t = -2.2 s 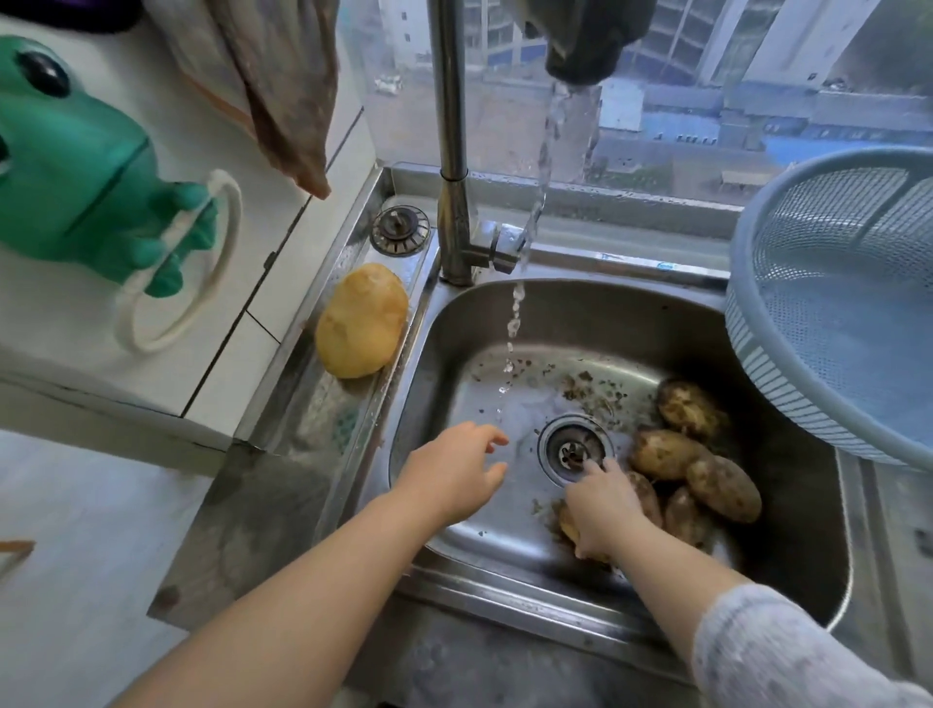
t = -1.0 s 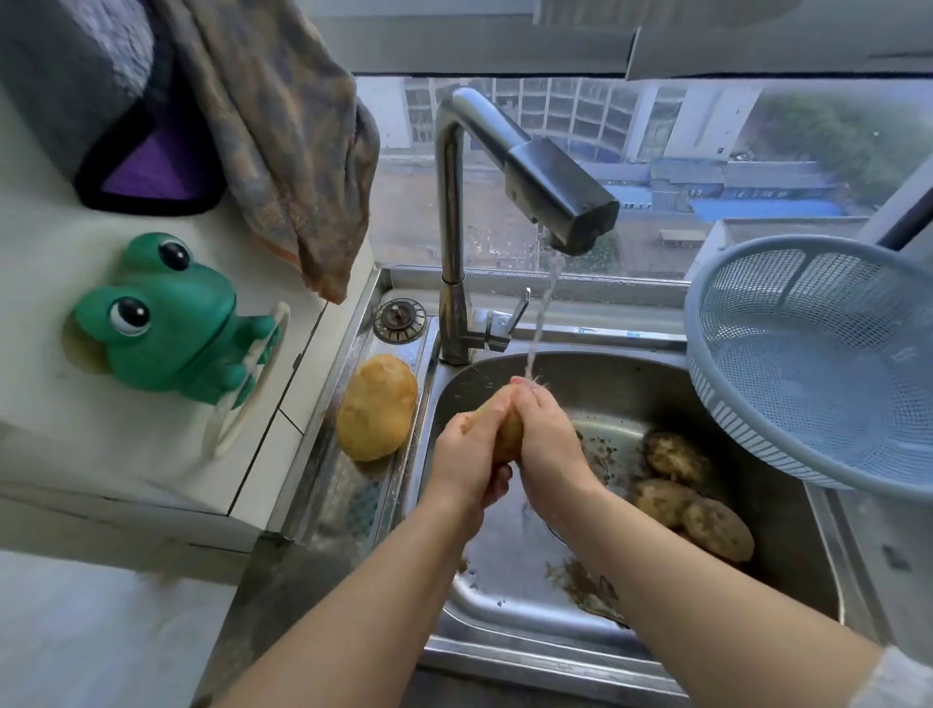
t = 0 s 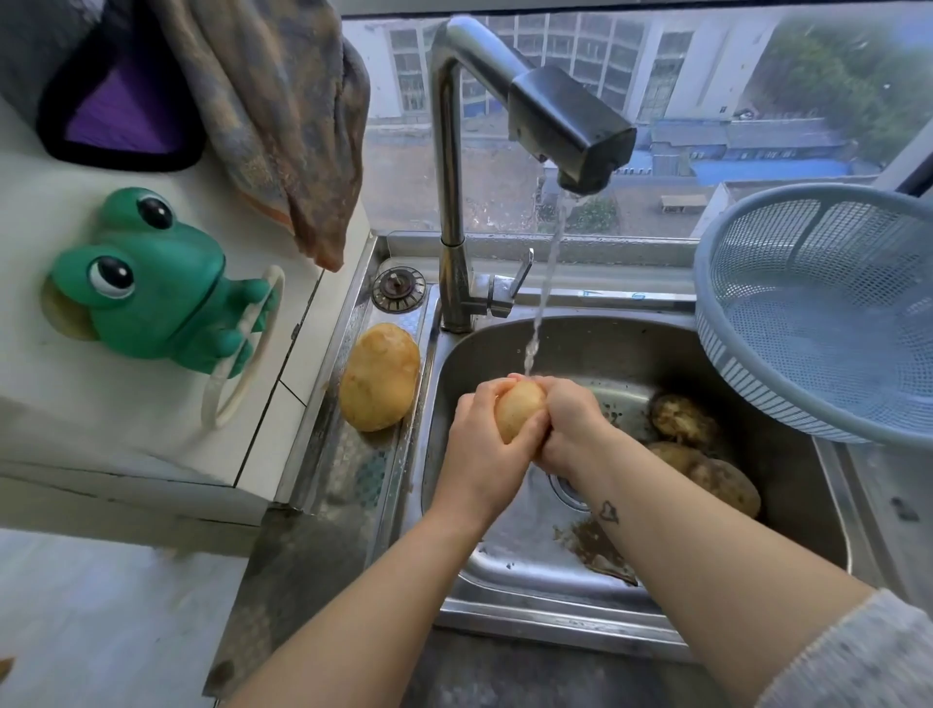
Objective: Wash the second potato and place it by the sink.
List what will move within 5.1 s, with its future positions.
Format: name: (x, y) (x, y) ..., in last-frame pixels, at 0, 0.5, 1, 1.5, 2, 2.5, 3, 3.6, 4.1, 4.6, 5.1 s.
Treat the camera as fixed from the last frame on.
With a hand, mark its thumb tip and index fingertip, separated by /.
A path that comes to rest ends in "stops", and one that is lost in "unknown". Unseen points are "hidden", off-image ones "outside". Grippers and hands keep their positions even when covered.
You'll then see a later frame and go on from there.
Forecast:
small oblong yellow potato: (519, 412) (504, 410) (507, 400) (504, 403) (493, 390) (518, 412) (509, 397) (500, 384) (512, 400) (490, 395) (513, 382)
left hand: (542, 406)/(515, 377) (495, 394)/(523, 413) (486, 368)/(512, 397) (508, 371)/(511, 392) (479, 362)/(523, 393) (541, 399)/(536, 410) (536, 404)/(502, 359) (522, 386)/(497, 355) (525, 392)/(519, 381) (497, 371)/(521, 412) (531, 366)/(531, 380)
right hand: (527, 378)/(502, 378) (506, 356)/(495, 376) (520, 362)/(504, 360) (520, 364)/(503, 374) (509, 354)/(498, 340) (527, 362)/(508, 376) (525, 352)/(502, 365) (519, 339)/(495, 351) (518, 351)/(504, 358) (483, 359)/(474, 349) (541, 340)/(509, 360)

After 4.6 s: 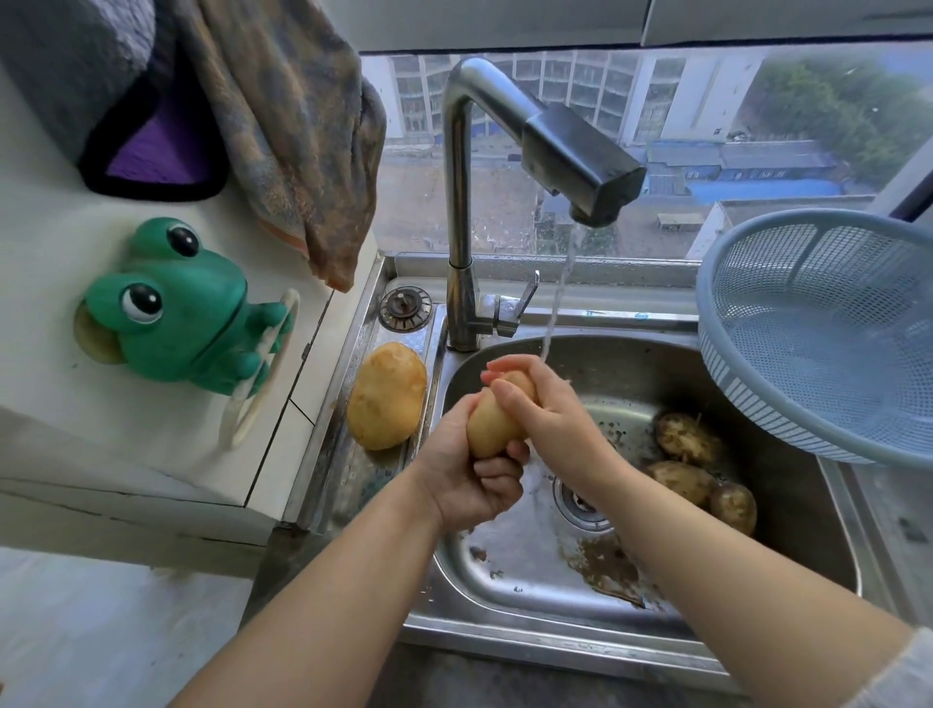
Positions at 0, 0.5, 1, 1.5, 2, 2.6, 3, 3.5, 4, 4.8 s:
small oblong yellow potato: (499, 415) (521, 401) (510, 406) (535, 387) (530, 386) (549, 404) (546, 402) (553, 395) (549, 398) (540, 402)
left hand: (506, 391)/(530, 432) (539, 386)/(539, 400) (489, 387)/(513, 412) (519, 361)/(528, 379) (547, 344)/(535, 348) (529, 362)/(552, 358) (544, 368)/(558, 370) (523, 370)/(546, 363) (538, 356)/(564, 355) (522, 365)/(530, 341)
right hand: (492, 380)/(483, 370) (547, 360)/(516, 379) (508, 379)/(498, 361) (554, 355)/(541, 358) (561, 356)/(518, 382) (532, 445)/(519, 418) (519, 440)/(509, 404) (532, 436)/(528, 409) (530, 432)/(527, 381) (520, 431)/(527, 371)

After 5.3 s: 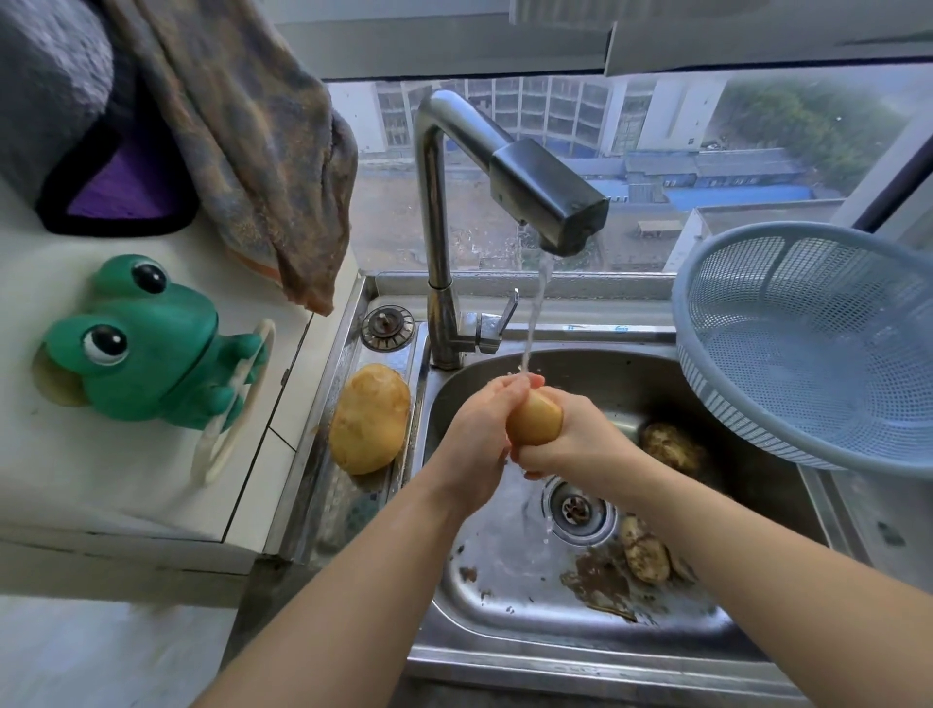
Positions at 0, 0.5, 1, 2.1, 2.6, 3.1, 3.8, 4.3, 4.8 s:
small oblong yellow potato: (534, 418) (529, 420) (530, 407) (534, 410) (496, 396) (506, 399) (509, 398) (513, 402) (517, 403)
left hand: (524, 378)/(547, 384) (506, 396)/(530, 375) (512, 361)/(542, 369) (501, 370)/(528, 373) (480, 368)/(537, 385) (485, 377)/(524, 375) (497, 352)/(525, 361) (493, 349)/(511, 347) (509, 355)/(532, 360)
right hand: (514, 458)/(504, 417) (518, 464)/(497, 436) (511, 450)/(502, 405) (559, 371)/(529, 397) (485, 406)/(504, 350) (509, 364)/(492, 369) (491, 407)/(489, 360) (492, 374)/(484, 350) (508, 401)/(490, 367)

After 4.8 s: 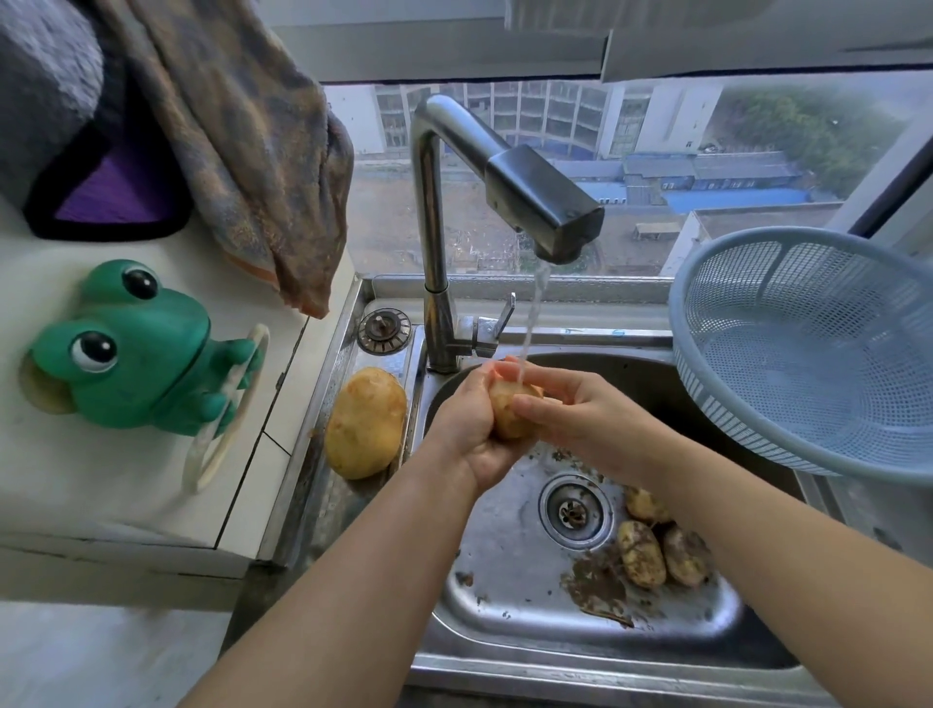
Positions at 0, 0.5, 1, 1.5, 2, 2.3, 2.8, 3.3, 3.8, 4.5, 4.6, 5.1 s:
small oblong yellow potato: (513, 409) (506, 378) (499, 393) (513, 388) (513, 397) (503, 403) (506, 420) (506, 414) (506, 410) (516, 422) (504, 415) (556, 392)
left hand: (505, 360)/(528, 365) (486, 338)/(525, 344) (498, 371)/(473, 345) (503, 360)/(541, 363) (556, 398)/(512, 349) (555, 405)/(521, 373) (543, 444)/(513, 380) (539, 440)/(508, 375) (539, 423)/(490, 349) (496, 378)/(540, 408) (498, 386)/(536, 417) (558, 361)/(574, 370)
right hand: (503, 407)/(485, 373) (477, 389)/(473, 345) (502, 356)/(488, 360) (490, 389)/(491, 367) (526, 358)/(495, 369) (509, 361)/(489, 375) (521, 394)/(488, 387) (514, 387)/(484, 385) (498, 377)/(490, 381) (521, 363)/(483, 369) (512, 345)/(469, 378) (562, 317)/(539, 343)

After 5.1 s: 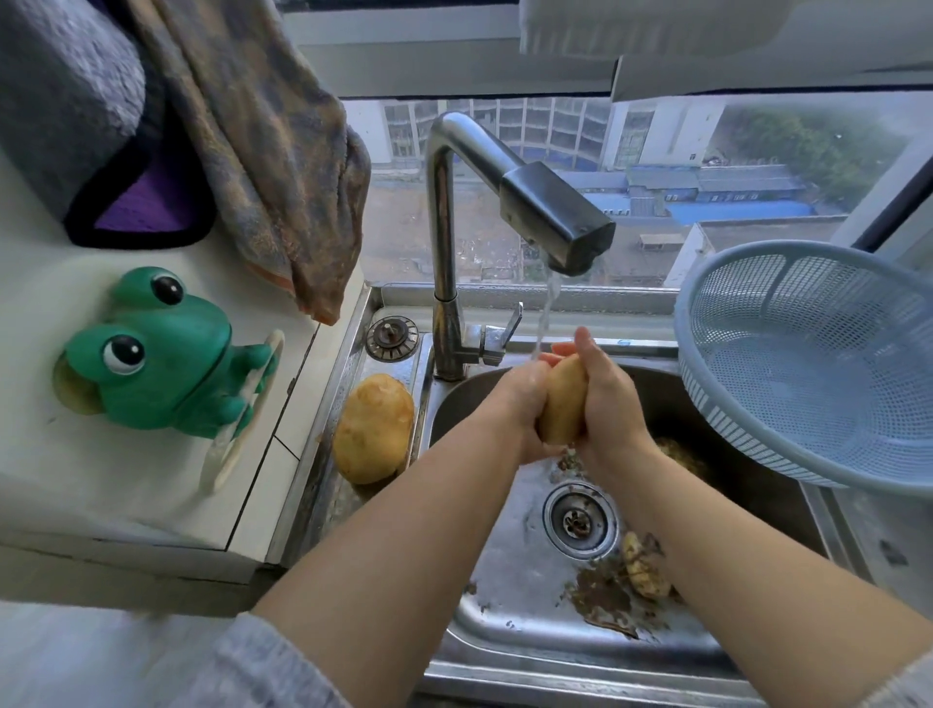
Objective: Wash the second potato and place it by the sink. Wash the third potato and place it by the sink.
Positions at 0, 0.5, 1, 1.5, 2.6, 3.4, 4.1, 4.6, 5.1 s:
small oblong yellow potato: (563, 400) (523, 428) (515, 422) (523, 370) (357, 522) (350, 518) stops
oval yellow-brown potato: (646, 566) (646, 566) (646, 566) (646, 566) (646, 566) (645, 564) (601, 514) (576, 474) (533, 448)
left hand: (565, 370)/(581, 379) (499, 387)/(530, 384) (493, 402)/(528, 395) (489, 355)/(528, 357) (357, 534)/(357, 482) (560, 541)/(552, 512) (581, 543)/(564, 491) (598, 485)/(570, 449) (512, 396)/(553, 410)
right hand: (570, 327)/(547, 352) (536, 361)/(486, 394) (493, 402)/(490, 370) (488, 382)/(506, 336) (362, 519)/(380, 493) (636, 566)/(619, 519) (570, 517)/(573, 522) (606, 445)/(611, 463) (522, 400)/(508, 389)

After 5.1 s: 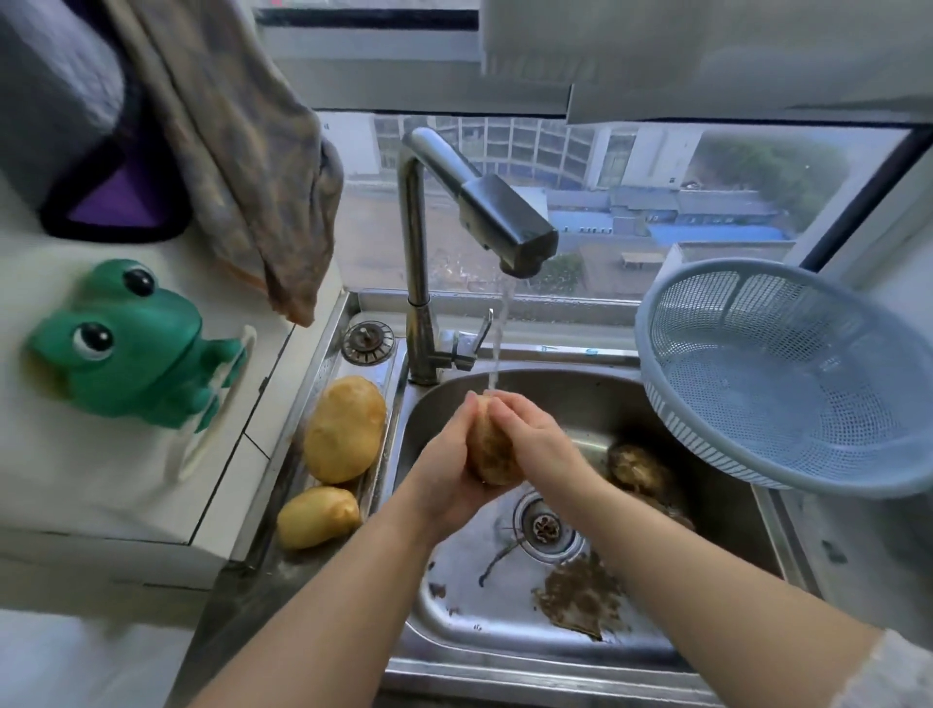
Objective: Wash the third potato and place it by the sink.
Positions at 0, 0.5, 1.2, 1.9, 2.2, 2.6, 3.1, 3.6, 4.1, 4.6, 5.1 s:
oval yellow-brown potato: (493, 444) (470, 403) (478, 421) (483, 420) (476, 423) (470, 439) (479, 435) (467, 438) (468, 431) (491, 447) (487, 434)
left hand: (478, 397)/(519, 412) (467, 375)/(481, 380) (459, 390)/(492, 396) (463, 403)/(494, 411) (477, 403)/(484, 382) (468, 387)/(492, 401) (462, 407)/(501, 409) (462, 396)/(494, 412) (468, 398)/(509, 424) (486, 404)/(513, 419) (460, 414)/(498, 419)
right hand: (487, 401)/(476, 391) (483, 366)/(461, 372) (476, 385)/(477, 379) (460, 412)/(480, 372) (481, 377)/(466, 393) (465, 414)/(462, 379) (477, 390)/(466, 393) (450, 430)/(458, 387) (453, 428)/(452, 388) (494, 388)/(472, 414) (481, 391)/(477, 393)

